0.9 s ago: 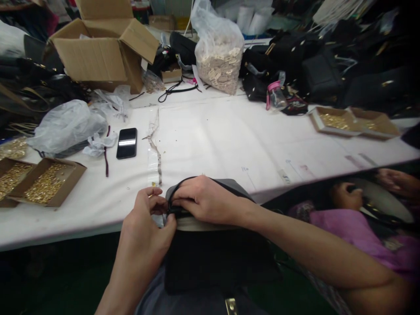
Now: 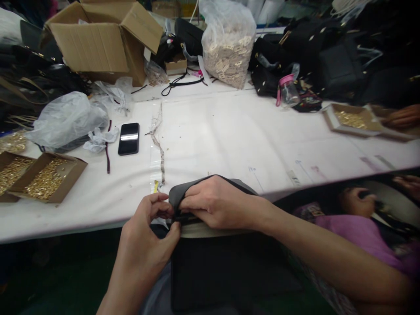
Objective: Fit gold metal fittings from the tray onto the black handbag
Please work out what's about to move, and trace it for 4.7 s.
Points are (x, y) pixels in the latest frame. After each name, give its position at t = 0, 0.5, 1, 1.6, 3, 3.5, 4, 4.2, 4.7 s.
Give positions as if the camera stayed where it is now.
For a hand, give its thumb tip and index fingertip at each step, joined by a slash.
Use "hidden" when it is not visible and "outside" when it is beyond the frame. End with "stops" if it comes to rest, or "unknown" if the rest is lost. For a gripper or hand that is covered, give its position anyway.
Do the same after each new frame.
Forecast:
black handbag: (220, 242) (222, 244) (221, 248) (219, 248) (222, 250) (217, 251) (222, 244) (224, 242) (219, 247)
left hand: (176, 219)/(166, 197) (178, 223)/(166, 203) (177, 222)/(167, 204) (177, 222)/(167, 206) (181, 226)/(174, 210) (182, 216)/(176, 205) (194, 214)/(200, 202) (195, 213)/(203, 202) (192, 217)/(200, 211)
right hand: (188, 210)/(184, 215) (191, 214)/(184, 218) (192, 218)/(188, 221) (183, 220)/(182, 219) (187, 227)/(187, 222) (194, 221)/(189, 225) (207, 203)/(206, 207) (208, 206)/(205, 206) (212, 223)/(211, 226)

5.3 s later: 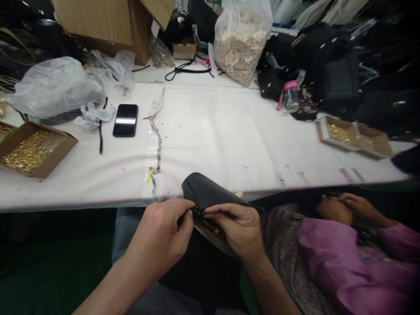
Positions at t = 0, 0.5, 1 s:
black handbag: (209, 243) (200, 243) (196, 242)
left hand: (190, 212)/(202, 209) (184, 213)/(189, 221) (180, 212)/(191, 212)
right hand: (207, 210)/(206, 209) (196, 209)/(197, 200) (191, 208)/(194, 198)

